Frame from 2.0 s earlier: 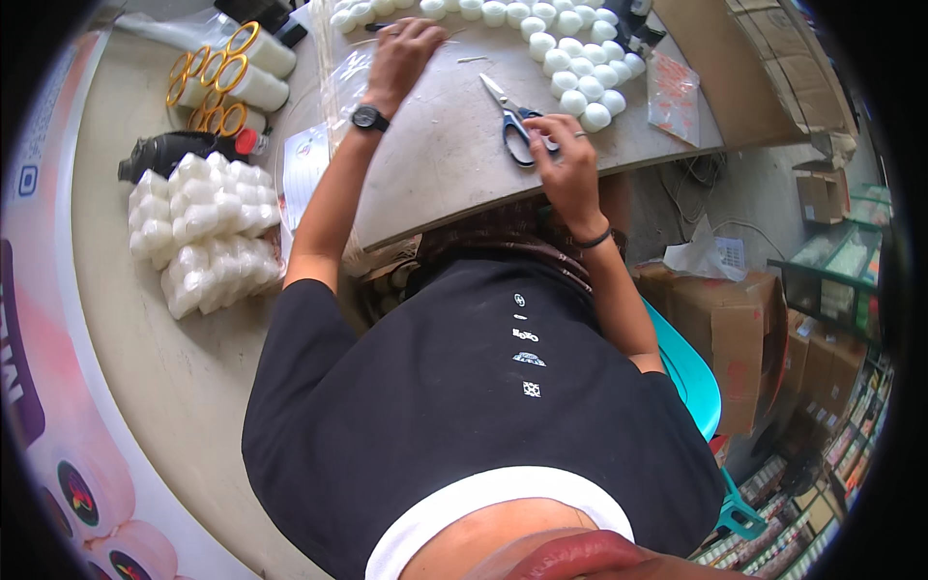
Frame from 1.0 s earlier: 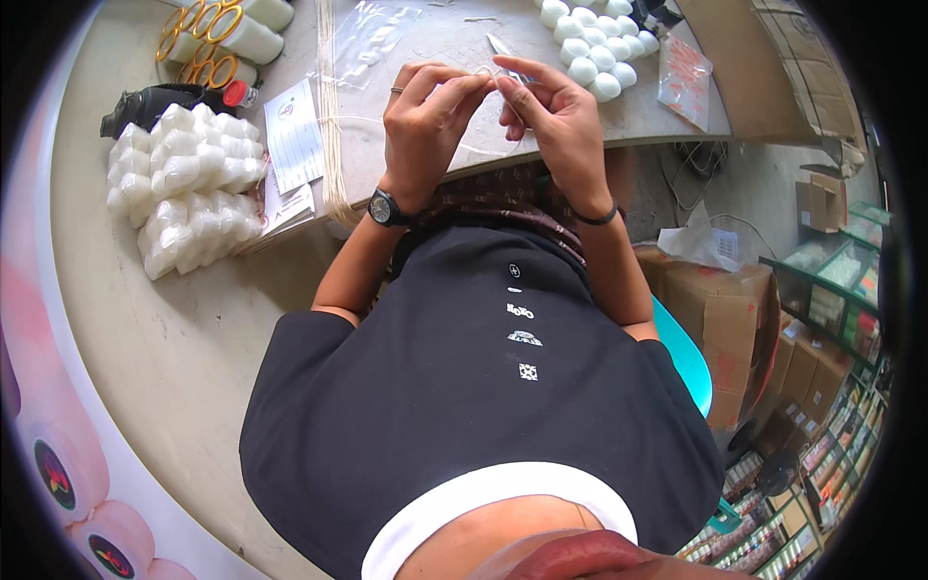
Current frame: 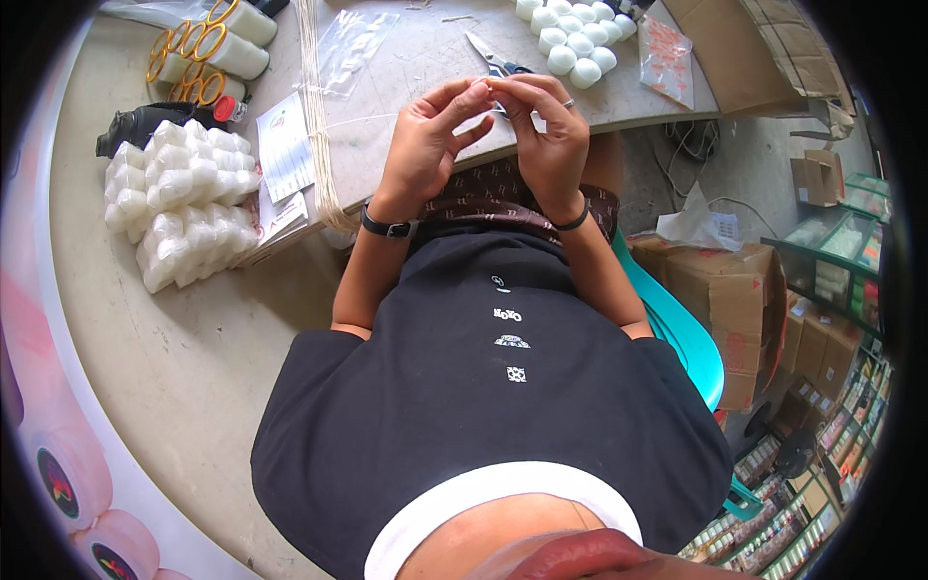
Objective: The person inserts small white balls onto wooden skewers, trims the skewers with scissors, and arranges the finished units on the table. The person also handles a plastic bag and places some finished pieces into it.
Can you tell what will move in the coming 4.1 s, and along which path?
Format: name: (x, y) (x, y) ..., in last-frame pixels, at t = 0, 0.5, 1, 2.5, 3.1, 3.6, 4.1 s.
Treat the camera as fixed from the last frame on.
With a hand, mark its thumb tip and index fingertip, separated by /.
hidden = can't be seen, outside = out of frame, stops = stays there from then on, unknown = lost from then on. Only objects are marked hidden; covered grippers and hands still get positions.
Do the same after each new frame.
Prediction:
white wick string: (380, 117) (363, 125) (480, 134) (480, 157) (481, 160) (491, 146) (472, 128)
left hand: (472, 91)/(484, 86) (481, 111)/(486, 94) (469, 100)/(475, 89) (457, 118)/(442, 117) (438, 116)/(423, 123) (463, 127)/(464, 100) (452, 125)/(451, 110)
right hand: (497, 97)/(495, 84) (499, 114)/(506, 103) (500, 106)/(508, 95) (469, 130)/(470, 110) (486, 143)/(481, 131) (506, 126)/(501, 115) (497, 137)/(495, 125)

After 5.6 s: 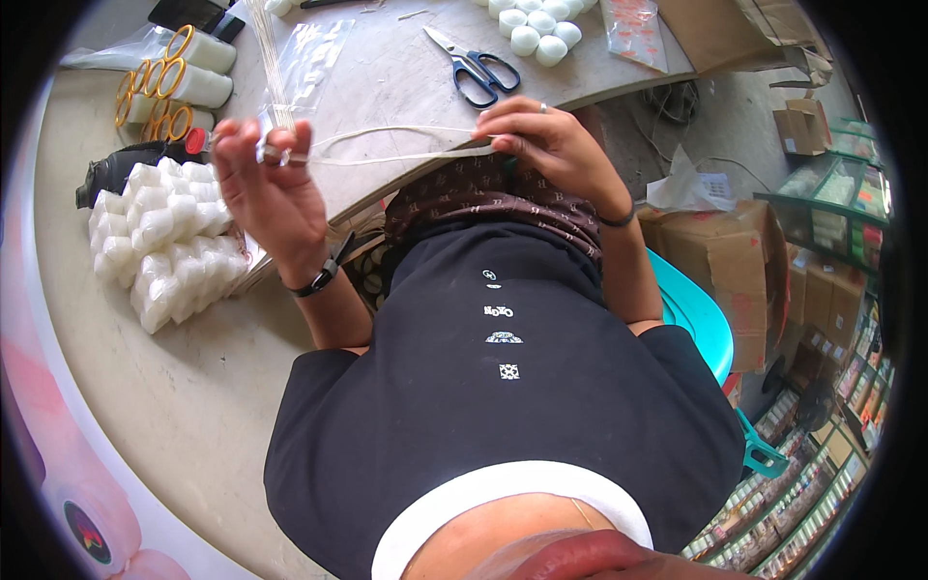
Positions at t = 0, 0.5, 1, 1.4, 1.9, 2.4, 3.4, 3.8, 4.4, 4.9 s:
blue-handled scissors: (465, 61) (451, 75) (448, 127) (450, 134) (452, 140) (443, 86) stops
white wick string: (406, 157) (472, 178) (434, 205) (432, 207) (430, 204) (469, 197) (458, 210) (465, 213) (558, 92) (576, 142)
left hand: (226, 149)/(236, 127) (368, 92)/(319, 66) (398, 89)/(325, 57) (397, 95)/(327, 54) (395, 96)/(324, 61) (398, 82)/(345, 49) (452, 100)/(398, 47) (466, 98)/(412, 41) (407, 130)/(398, 125) (531, 143)/(531, 137)
right hand: (499, 129)/(488, 124) (469, 109)/(473, 55) (451, 188)/(444, 103) (457, 178)/(442, 111) (458, 176)/(442, 124) (452, 107)/(447, 83) (464, 93)/(467, 78) (477, 95)/(475, 75) (751, 106)/(745, 104) (615, 93)/(616, 77)

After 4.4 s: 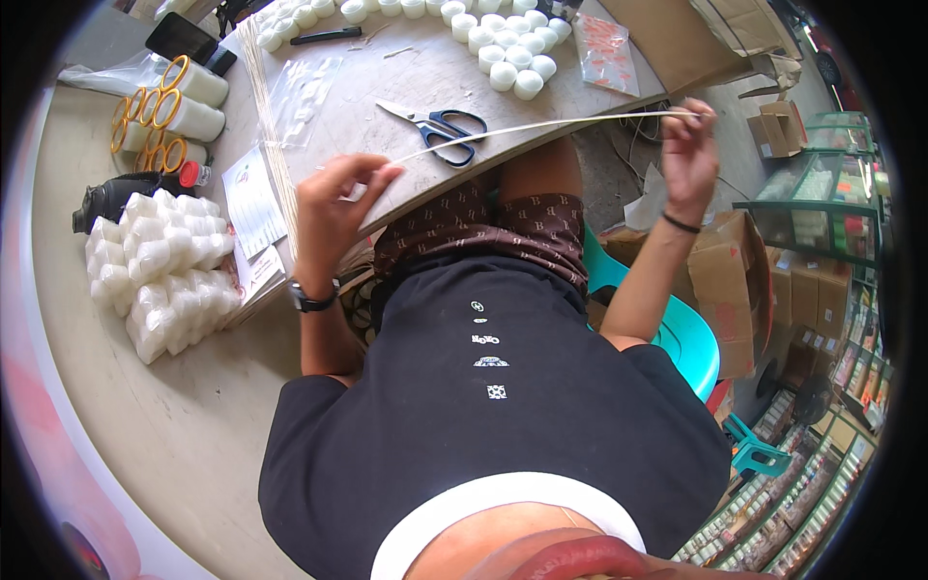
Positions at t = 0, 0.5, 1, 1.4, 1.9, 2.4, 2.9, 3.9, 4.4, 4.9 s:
white wick string: (534, 126) (553, 172) (606, 161) (617, 146) (601, 110) (600, 108) (596, 118) (562, 110) (542, 102) (618, 120)
small white candle: (542, 67) (542, 67) (543, 67) (571, 71) (550, 76) (554, 86) (547, 89) (557, 119) (474, 173) (485, 203)
left hand: (394, 169)/(385, 164) (510, 176)/(510, 170) (544, 84)/(542, 49) (580, 80)/(579, 56) (512, 50)/(553, 57) (520, 64)/(550, 53) (522, 77)/(530, 51) (557, 139)/(530, 68) (480, 130)/(493, 162) (474, 205)/(484, 211)
right hand: (718, 119)/(712, 118) (587, 122)/(588, 106) (605, 140)/(597, 136) (615, 132)/(620, 118) (571, 107)/(580, 95) (574, 107)/(585, 98) (568, 108)/(581, 97) (575, 87)/(565, 82) unknown

